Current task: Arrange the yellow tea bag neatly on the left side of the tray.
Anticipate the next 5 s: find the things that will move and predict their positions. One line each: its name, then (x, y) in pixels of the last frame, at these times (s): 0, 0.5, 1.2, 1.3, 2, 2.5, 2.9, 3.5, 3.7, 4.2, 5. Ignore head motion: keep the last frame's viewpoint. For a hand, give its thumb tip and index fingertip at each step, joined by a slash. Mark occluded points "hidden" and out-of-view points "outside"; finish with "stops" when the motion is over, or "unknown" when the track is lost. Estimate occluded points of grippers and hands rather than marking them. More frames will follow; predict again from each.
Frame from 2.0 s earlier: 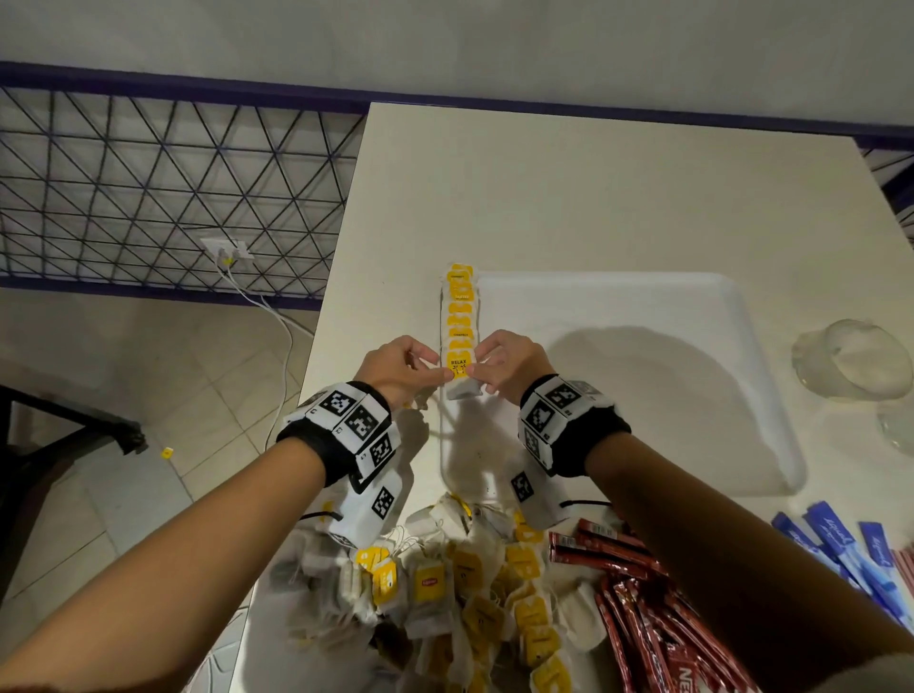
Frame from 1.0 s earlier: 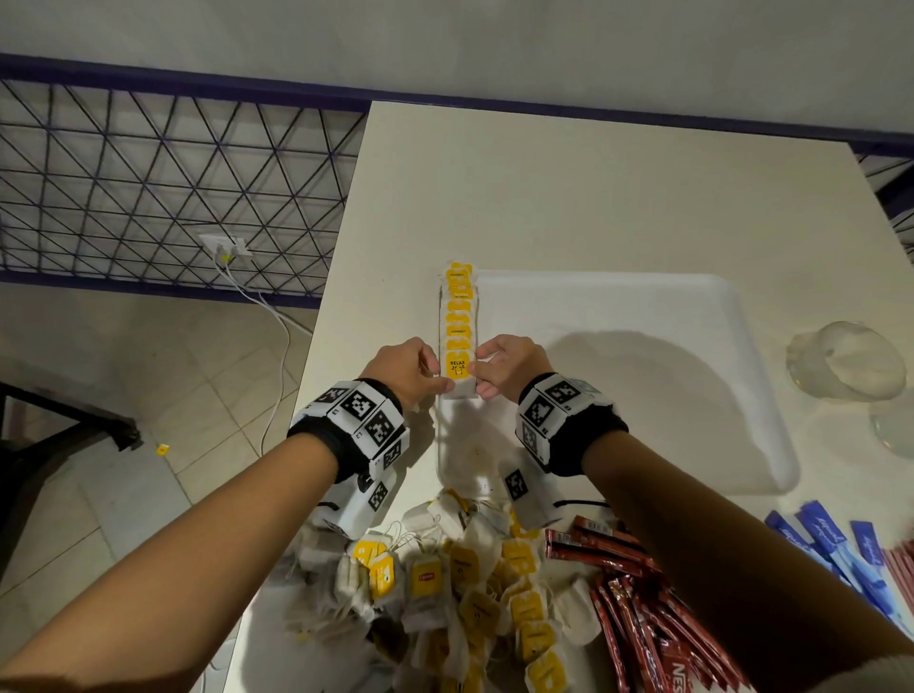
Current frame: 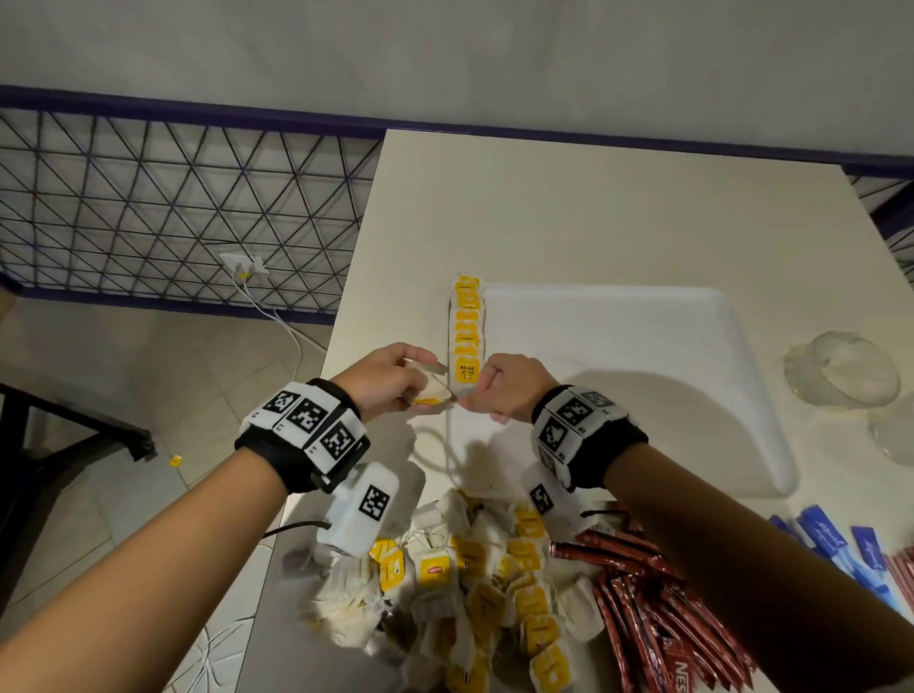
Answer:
yellow-tagged tea bag: (430, 393) (462, 389) (469, 399) (467, 401) (465, 385) stops
yellow-tagged tea bag: hidden hidden hidden hidden hidden hidden (436, 573) (472, 561) (470, 561) (477, 560) (432, 433)
yellow-tagged tea bag: hidden hidden hidden hidden hidden hidden hidden (428, 529) (415, 522) (410, 473) (398, 434)
left hand: (416, 386)/(436, 367) (451, 378)/(458, 366) (466, 405)/(457, 411) (466, 406)/(454, 415) (472, 407)/(443, 381) (441, 407)/(425, 405) (435, 609)/(426, 558) (439, 546)/(440, 524) (425, 549)/(440, 524) (456, 486)/(439, 493) (413, 405)/(437, 437)
right hand: (458, 400)/(477, 393) (467, 387)/(465, 368) (468, 407)/(484, 413) (470, 402)/(485, 410) (468, 382)/(484, 380) (471, 417)/(482, 415) (465, 558)/(438, 534) (477, 577)/(467, 542) (482, 583)/(466, 530) (485, 577)/(489, 546) (416, 438)/(427, 420)

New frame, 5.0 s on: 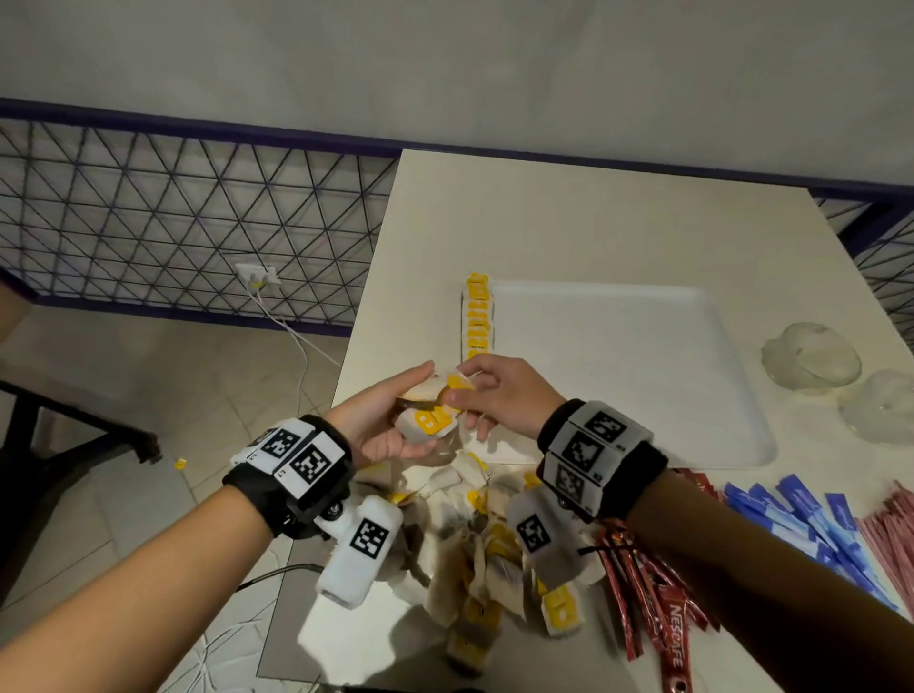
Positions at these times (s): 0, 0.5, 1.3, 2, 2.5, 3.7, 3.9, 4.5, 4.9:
yellow-tagged tea bag: (454, 389) (463, 362) (469, 368) (469, 376) (477, 374) stops
yellow-tagged tea bag: (424, 390) (398, 388) (440, 396) (444, 403) (436, 398) (442, 372) (448, 361) (448, 364) (458, 362)
yellow-tagged tea bag: (427, 421) hidden hidden hidden hidden hidden (443, 391) (434, 399) (432, 397)
left hand: (438, 364)/(457, 395) (405, 374)/(400, 364) (468, 381)/(456, 380) (470, 391)/(461, 386) (461, 386)/(457, 378) (459, 347)/(463, 363) (457, 334)/(461, 370) (444, 345)/(459, 370) (441, 334)/(451, 364)
right hand: (439, 393)/(449, 380) (462, 358)/(467, 356) (471, 382)/(480, 377) (487, 377)/(480, 376) (481, 367)/(484, 371) (443, 382)/(448, 363) (452, 357)/(460, 361) (456, 352)/(464, 337) (459, 372)/(466, 362)

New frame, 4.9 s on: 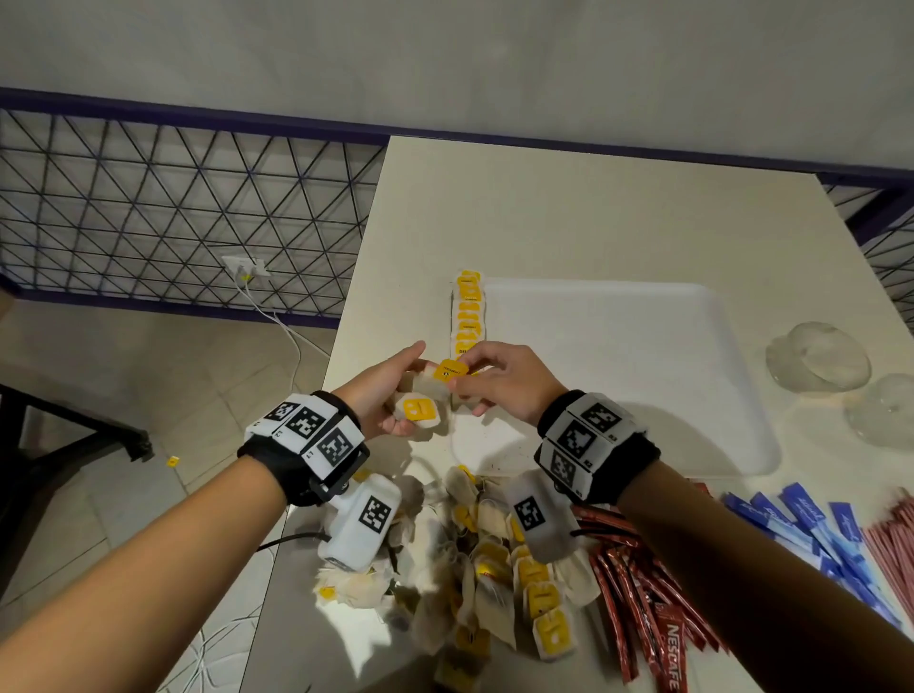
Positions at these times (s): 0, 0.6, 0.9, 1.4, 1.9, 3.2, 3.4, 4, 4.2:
yellow-tagged tea bag: (446, 374) (458, 349) (455, 362) (461, 367) (469, 377) (472, 395) stops
yellow-tagged tea bag: (418, 410) (397, 406) (400, 414) (406, 412) (416, 417) hidden hidden hidden hidden
left hand: (428, 342)/(438, 374) (451, 357)/(450, 371) (453, 383)/(440, 385) (459, 374)/(455, 379) (465, 376)/(456, 392) (476, 414)/(441, 407) (474, 410)/(443, 403) (483, 416)/(451, 405) (472, 411)/(447, 404)
right hand: (446, 384)/(453, 374) (456, 365)/(463, 352) (453, 359)/(462, 346) (463, 367)/(462, 339) (475, 371)/(469, 362) (464, 386)/(459, 378) (473, 387)/(476, 370) (475, 378)/(480, 379) (481, 379)/(484, 380)

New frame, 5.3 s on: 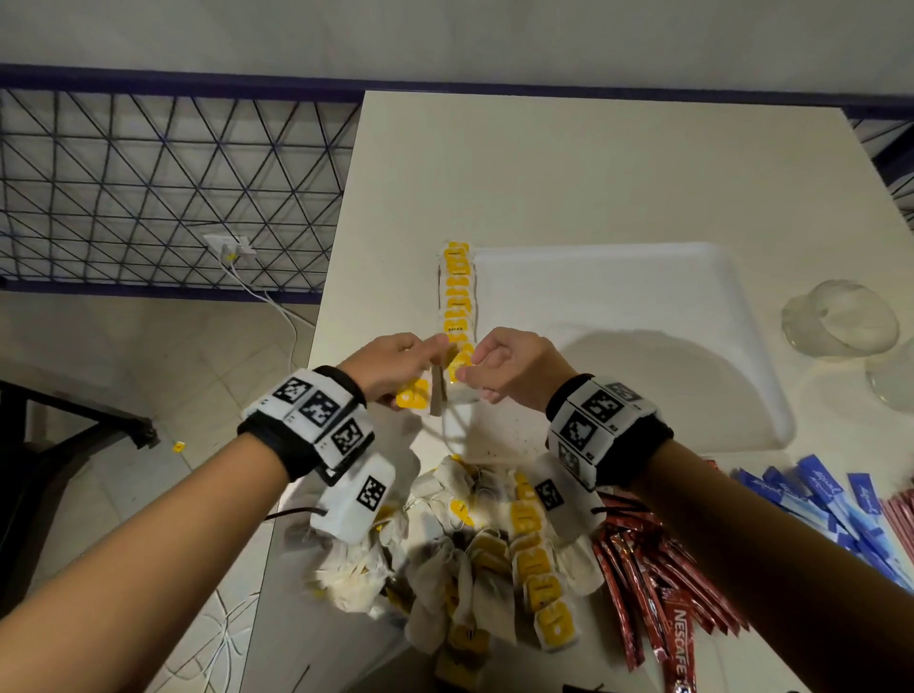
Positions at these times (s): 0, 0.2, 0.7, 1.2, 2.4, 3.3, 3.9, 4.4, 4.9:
yellow-tagged tea bag: (414, 394) (416, 387) (438, 375) (450, 392) (461, 385) (462, 385) hidden hidden (459, 373)
yellow-tagged tea bag: (437, 389) (432, 388) (418, 388) (404, 387) (424, 377) (424, 381) (425, 383) (422, 374) (448, 398)
left hand: (449, 329)/(440, 363) (439, 320)/(453, 348) (438, 339)/(431, 368) (451, 393)/(438, 400) (465, 390)/(436, 371) (467, 372)/(430, 378) (440, 335)/(457, 359) (442, 381)/(446, 365) (441, 393)/(443, 384)
right hand: (453, 368)/(472, 364) (429, 364)/(445, 365) (444, 373)/(456, 373) (453, 388)/(455, 379) (464, 375)/(472, 373) (467, 359)/(481, 356) (436, 375)/(448, 371) (432, 359)/(437, 386) (464, 347)/(463, 370)

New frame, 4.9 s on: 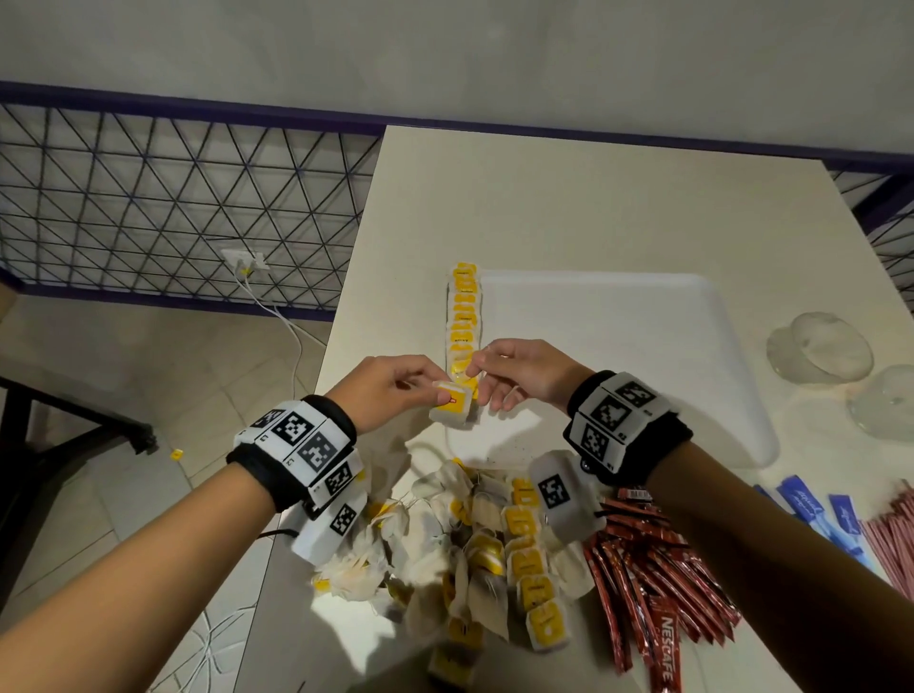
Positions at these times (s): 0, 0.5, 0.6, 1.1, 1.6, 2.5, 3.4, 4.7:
left hand: (447, 397)/(450, 387) (452, 388)/(457, 386) (453, 389)/(456, 388) (449, 397)/(454, 387) (457, 393)/(455, 386) (476, 430)/(450, 408) (473, 413)/(445, 402) (451, 504)/(447, 496)
right hand: (471, 354)/(469, 375) (464, 366)/(459, 380) (459, 367)/(459, 377) (452, 391)/(448, 398) (471, 404)/(465, 397) (471, 402)/(478, 400) (467, 396)/(478, 387) (514, 557)/(506, 542)

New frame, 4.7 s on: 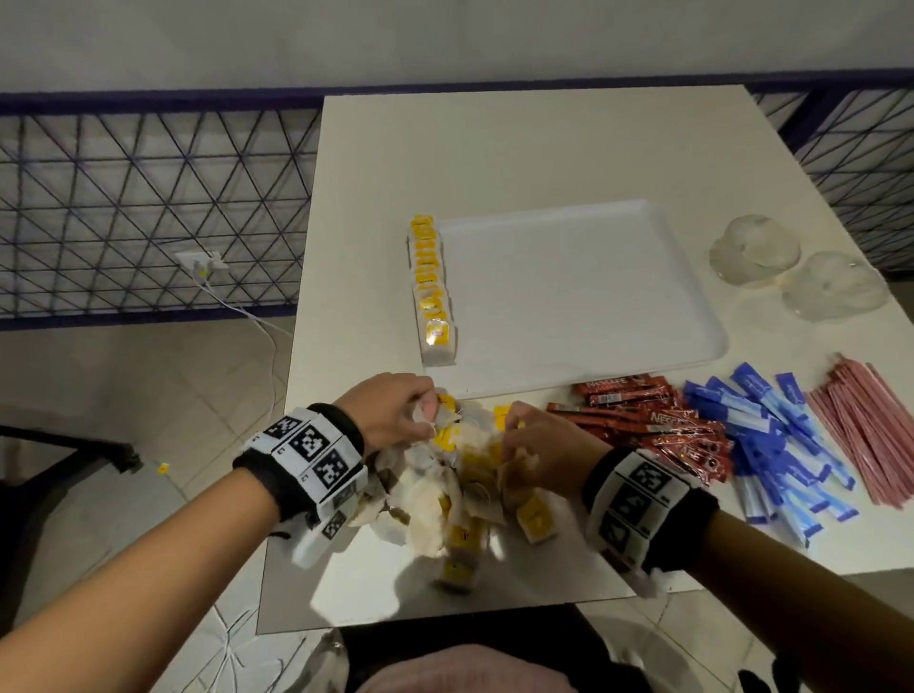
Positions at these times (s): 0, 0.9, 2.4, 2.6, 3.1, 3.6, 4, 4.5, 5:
yellow-tagged tea bag: (504, 419) (389, 385) (432, 340) (432, 340) (434, 346) (427, 332) stops
yellow-tagged tea bag: hidden hidden (376, 343) (381, 339) (377, 335) (383, 334) (404, 341) (445, 362) (444, 367)
bunch of tea bags: (427, 412) (379, 417) (383, 386) (387, 382) (382, 380) (385, 380) (397, 387) (380, 366) (386, 367)
left hand: (437, 430)/(432, 419) (387, 351)/(411, 366) (395, 353)/(398, 345) (403, 347)/(406, 345) (398, 343)/(400, 339) (403, 341)/(408, 336) (429, 353)/(430, 343) (402, 344)/(399, 354) (411, 345)/(404, 355)
right hand: (501, 467)/(493, 459) (388, 386)/(399, 364) (422, 344)/(438, 333) (420, 343)/(444, 320) (432, 377)/(431, 355) (406, 329)/(416, 332) (412, 342)/(423, 332) (444, 354)/(445, 348) (441, 359)/(437, 354)

